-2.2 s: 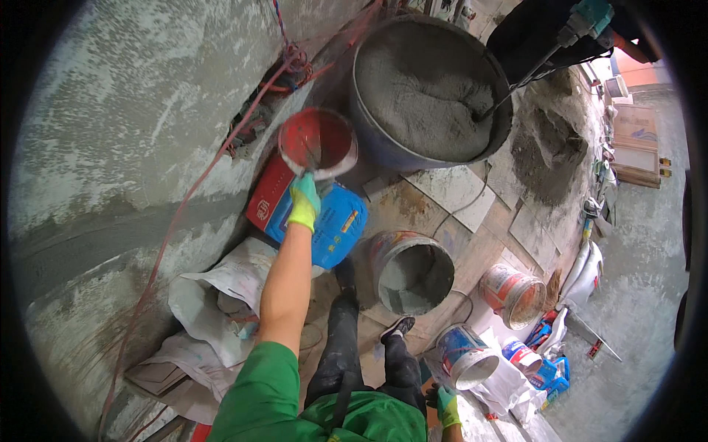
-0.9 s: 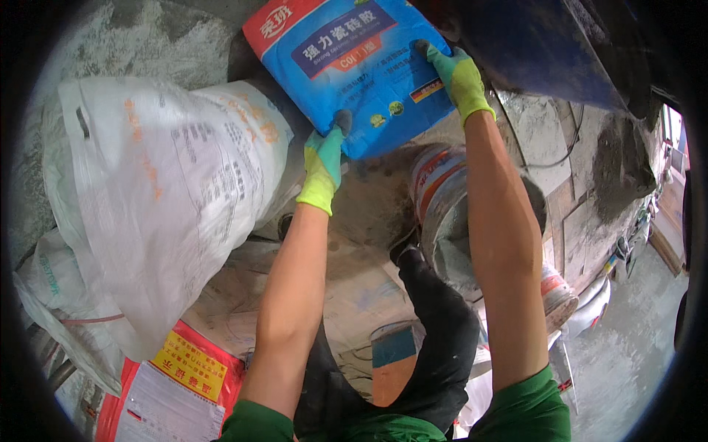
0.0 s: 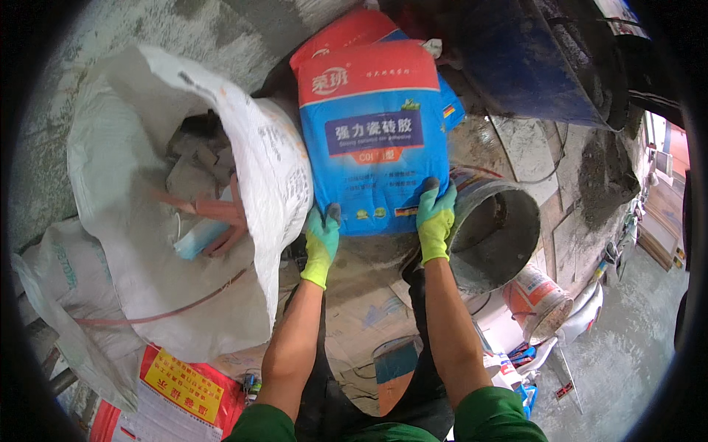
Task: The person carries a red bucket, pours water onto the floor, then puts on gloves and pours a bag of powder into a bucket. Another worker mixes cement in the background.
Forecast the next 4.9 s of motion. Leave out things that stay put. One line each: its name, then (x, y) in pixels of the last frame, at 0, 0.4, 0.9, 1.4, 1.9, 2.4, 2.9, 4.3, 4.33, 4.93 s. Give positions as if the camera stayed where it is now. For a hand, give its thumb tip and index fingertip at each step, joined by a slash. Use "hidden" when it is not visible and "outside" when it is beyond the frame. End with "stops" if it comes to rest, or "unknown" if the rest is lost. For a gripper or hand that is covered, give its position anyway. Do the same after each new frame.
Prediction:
blue and red tile adhesive bag: (374, 138) (369, 135) (353, 135) (357, 136) (375, 134) (403, 194) (405, 211) (399, 262) (397, 263) (385, 266)
mortar-coated mixing bucket: (490, 230) (488, 228) (479, 222) (514, 189) stops
left hand: (335, 207)/(332, 203) (327, 208)/(317, 201) (314, 203)/(305, 203) (316, 211)/(314, 200) (334, 203)/(326, 197) (325, 209)/(321, 201) (354, 193)/(341, 192) (361, 285)/(368, 281) (363, 284)/(368, 279) (352, 295)/(357, 290)
right hand: (433, 180)/(450, 182) (512, 242)/(524, 231) (518, 244)/(516, 242) (554, 151)/(556, 136) (418, 67)/(423, 65) (455, 212)/(457, 199) (457, 223)/(449, 222) (438, 245)/(442, 256) (438, 244)/(442, 256) (429, 257)/(428, 269)

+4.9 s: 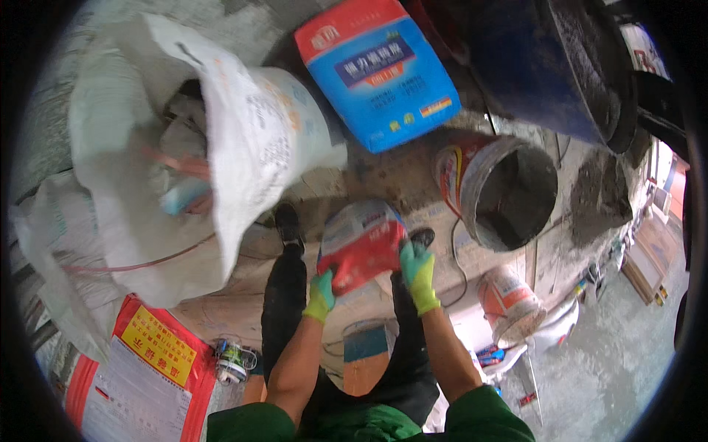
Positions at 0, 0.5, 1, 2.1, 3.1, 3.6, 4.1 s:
blue and red tile adhesive bag: (362, 245) (362, 237) (364, 237) (361, 241) (371, 248) (379, 246) (374, 240)
left hand: (328, 269)/(332, 265) (331, 254)/(338, 253) (336, 258)/(344, 262) (338, 270)/(341, 266) (358, 282)/(361, 289) (361, 269)/(360, 277) (362, 266)/(349, 264)
right hand: (405, 242)/(403, 254) (413, 220)/(415, 229) (413, 232)/(413, 236) (399, 235)/(403, 242) (376, 290)/(369, 295) (378, 284)/(369, 287) (361, 269)/(356, 274)

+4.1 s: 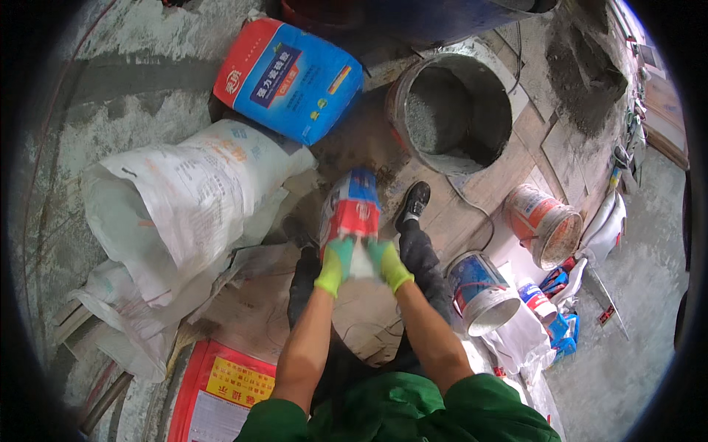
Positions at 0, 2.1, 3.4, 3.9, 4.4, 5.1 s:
blue and red tile adhesive bag: (351, 215) (385, 235) (362, 197) (362, 200) (359, 210) (355, 207)
left hand: (358, 242)/(349, 245) (351, 281)/(349, 291) (344, 214)/(336, 212) (340, 219)/(337, 226) (321, 230)/(318, 237) (326, 238)/(324, 244)
right hand: (361, 245)/(360, 251) (518, 371)/(515, 368) (363, 219)/(361, 230) (358, 225)/(351, 241) (366, 245)/(367, 258) (357, 244)/(339, 245)

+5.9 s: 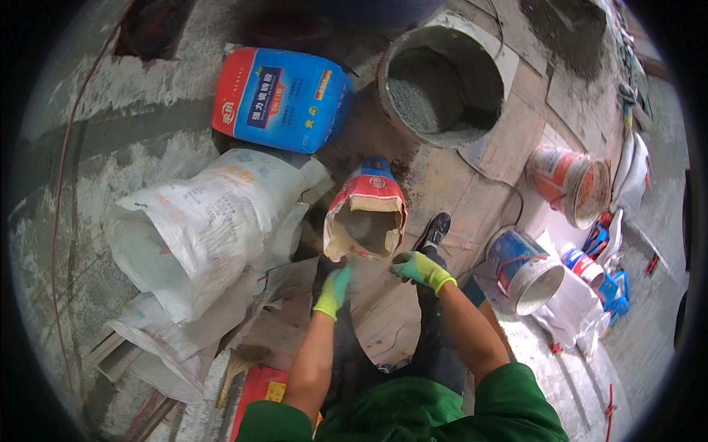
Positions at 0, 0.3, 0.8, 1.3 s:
blue and red tile adhesive bag: (366, 212) (370, 210) (334, 211) (326, 199)
left hand: (351, 259)/(355, 271) (368, 243)/(377, 247) (326, 252)/(336, 249) (333, 242)/(339, 228)
right hand: (391, 267)/(395, 266) (433, 216)/(432, 216) (368, 158)/(370, 160) (341, 156)/(346, 161)

